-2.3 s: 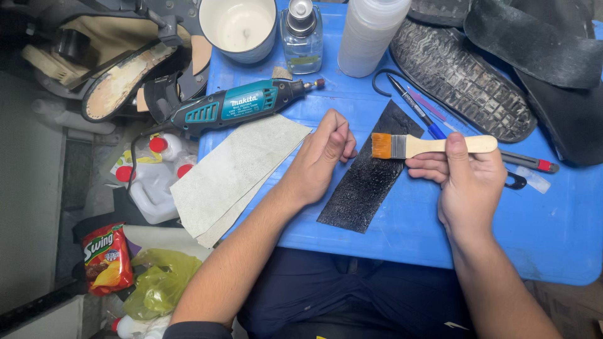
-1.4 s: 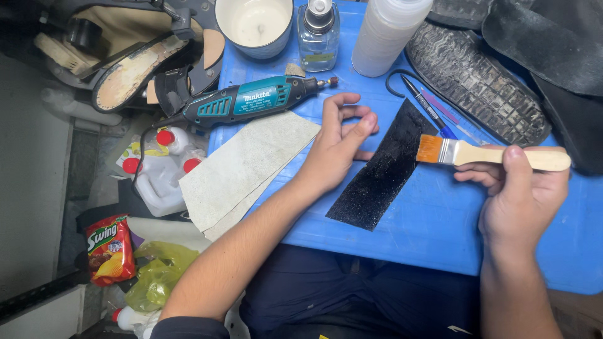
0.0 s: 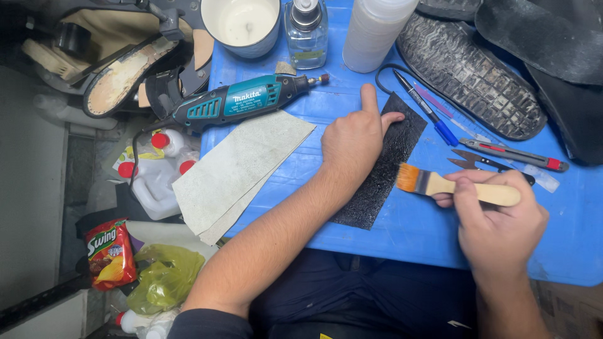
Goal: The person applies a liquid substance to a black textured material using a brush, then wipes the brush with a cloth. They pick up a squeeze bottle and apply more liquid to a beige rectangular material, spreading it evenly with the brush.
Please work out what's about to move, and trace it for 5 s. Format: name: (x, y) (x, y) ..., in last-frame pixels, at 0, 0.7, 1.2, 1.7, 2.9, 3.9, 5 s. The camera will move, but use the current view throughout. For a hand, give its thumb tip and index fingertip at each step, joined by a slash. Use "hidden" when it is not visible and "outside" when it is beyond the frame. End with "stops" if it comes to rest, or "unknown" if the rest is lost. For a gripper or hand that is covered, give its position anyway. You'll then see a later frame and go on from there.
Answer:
wooden-handled brush with orange bristles: (454, 186) (470, 175) (447, 152) (453, 114) (397, 218) (488, 186) (488, 186)
black textured strip: (384, 164) (385, 163) (385, 165) (383, 167) (378, 162) (360, 165) (402, 143)
left hand: (403, 117)/(366, 100) (393, 109)/(366, 104) (371, 116)/(363, 97) (364, 123)/(358, 102) (362, 118)/(357, 104) (355, 103)/(336, 91) (287, 180)/(357, 175)
right hand: (461, 175)/(465, 192) (479, 161)/(484, 178) (455, 139)/(466, 157) (473, 109)/(487, 119) (405, 213)/(417, 223) (512, 182)/(542, 169) (470, 159)/(407, 108)

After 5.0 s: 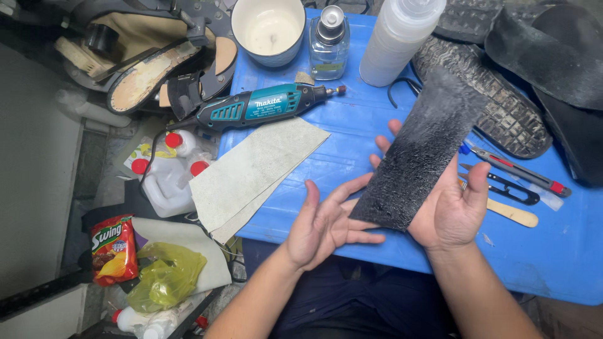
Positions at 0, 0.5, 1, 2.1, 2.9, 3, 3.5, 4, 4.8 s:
black textured strip: (420, 151) (441, 151) (567, 108) outside (565, 99) (564, 99) (569, 101) (555, 101) (556, 103)
black textured strip: (546, 64) (546, 64) (546, 64) (546, 64) (546, 64) (546, 64) (546, 64) (555, 36) (574, 41)
left hand: (306, 181)/(372, 180) (313, 175)/(382, 192) (310, 181)/(353, 203) (333, 192)/(357, 201) (313, 179)/(337, 192) (314, 180)/(338, 193) (316, 181)/(343, 194) (313, 184)/(339, 195) (339, 179)/(363, 190)
right hand: (491, 168)/(426, 117) (515, 175)/(473, 113) outside outside outside outside outside outside outside

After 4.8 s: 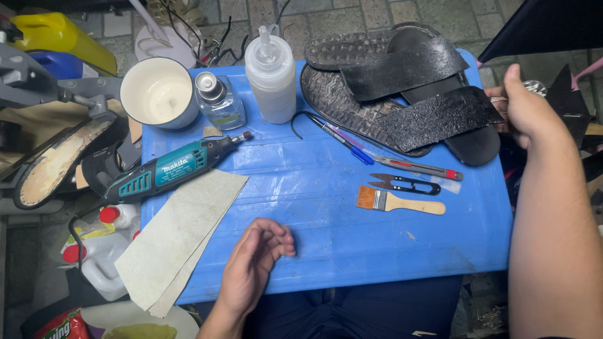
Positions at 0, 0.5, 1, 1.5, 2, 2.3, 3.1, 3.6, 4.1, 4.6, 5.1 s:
wooden-handled brush with orange bristles: (399, 202) (399, 202) (399, 202) (399, 202) (399, 202) (398, 214) (430, 205) (409, 214) (431, 203) (423, 204) (424, 205)
black textured strip: (440, 118) (438, 117) (446, 118) (431, 121) (418, 133) stops
beige rectangular sheet: (178, 235) (178, 235) (178, 235) (178, 235) (194, 228) (189, 232) (216, 253) (243, 218) stops
left hand: (256, 227)/(283, 231) (406, 148)/(382, 124) (429, 161)/(403, 91) (389, 155)/(384, 91) (221, 216)/(187, 199) (197, 233)/(153, 216) (197, 238)/(185, 227) (330, 224)/(332, 204) (350, 222)/(352, 212) (353, 218)/(347, 209) (331, 213)/(330, 213)
right hand: (517, 65)/(484, 95) (531, 74)/(494, 86) (543, 84)/(508, 78) (510, 99)/(499, 92) unknown

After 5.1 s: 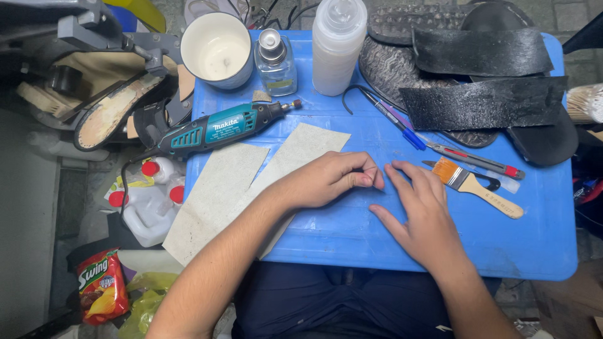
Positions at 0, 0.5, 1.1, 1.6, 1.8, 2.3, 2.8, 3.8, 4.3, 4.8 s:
left hand: (371, 182)/(370, 182) (344, 184)/(344, 181) (331, 191)/(335, 184) (335, 195)/(334, 185) (334, 196)/(333, 188) (330, 190)/(331, 186) (331, 194)/(343, 179) (338, 258)/(319, 224) (406, 266)/(360, 190) (417, 211)/(380, 139)
right hand: (377, 210)/(388, 174) (373, 227)/(370, 212) (360, 241)/(376, 189) (357, 232)/(375, 178) (354, 223)/(377, 168) (371, 270)/(371, 217) (371, 271)/(365, 221) (368, 260)/(357, 215) (399, 256)/(389, 220) (476, 216)/(487, 202)

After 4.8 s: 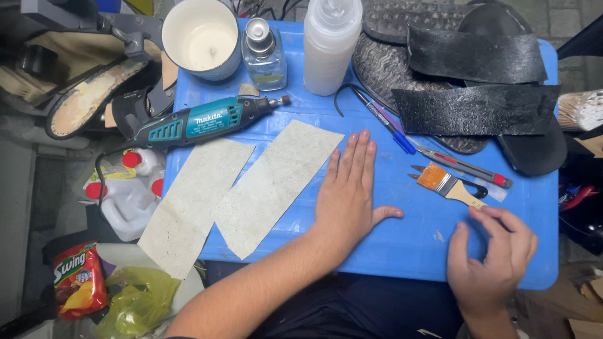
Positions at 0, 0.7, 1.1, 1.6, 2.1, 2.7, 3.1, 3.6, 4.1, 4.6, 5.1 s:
wooden-handled brush with orange bristles: (458, 191) (472, 200) (494, 196) (513, 192) (483, 205) (464, 207) (449, 196) (449, 185) (366, 180) (355, 222) (377, 201)
beige rectangular sheet: (276, 186) (276, 186) (276, 186) (276, 186) (276, 186) (276, 186) (276, 186) (276, 186) (220, 207) (227, 192) (227, 192)
left hand: (401, 215)/(366, 140) (411, 235)/(382, 157) (431, 311)/(418, 220) (458, 327)/(441, 227) (398, 282)/(341, 205) (398, 284)/(349, 203) (412, 209)/(359, 135) (406, 219)/(367, 134) (352, 260)/(325, 181) (280, 204)/(292, 178) (356, 290)/(334, 230)
right hand: (459, 222)/(471, 209) (468, 205)/(482, 197) (484, 200)/(503, 193) (500, 200)/(523, 195) (476, 209)/(492, 204) (459, 208)/(468, 202) (450, 207)/(457, 195) (440, 195)/(446, 182) (363, 196)/(367, 189) (362, 231)/(371, 226) (378, 217)/(373, 209)

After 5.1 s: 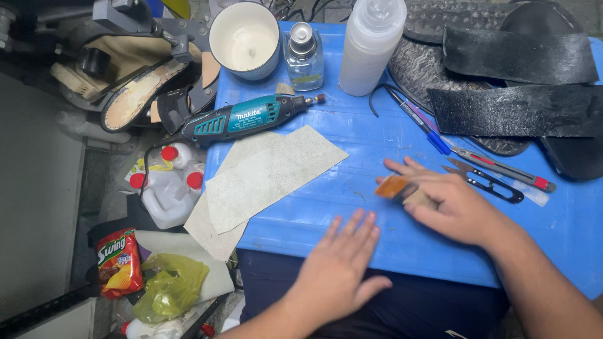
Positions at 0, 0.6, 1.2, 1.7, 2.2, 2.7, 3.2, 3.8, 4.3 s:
wooden-handled brush with orange bristles: (413, 196) (459, 171) (540, 141) (502, 143) (494, 143) (497, 156) (518, 148) (527, 142) (525, 144)
left hand: (387, 282)/(367, 222) (408, 300)/(352, 223) (430, 225)/(408, 149) (434, 219)/(414, 149) (420, 190)/(399, 125) (435, 223)/(421, 141) (427, 203)/(398, 134) (432, 201)/(428, 175) (408, 141)/(395, 133)
right hand: (413, 212)/(407, 204) (441, 177)/(433, 173) (508, 148)/(492, 156) (485, 153)/(480, 153) (475, 156)/(477, 153) (472, 179)/(488, 173) (484, 152)/(494, 155) (492, 142)/(500, 146) (492, 144)/(500, 148)

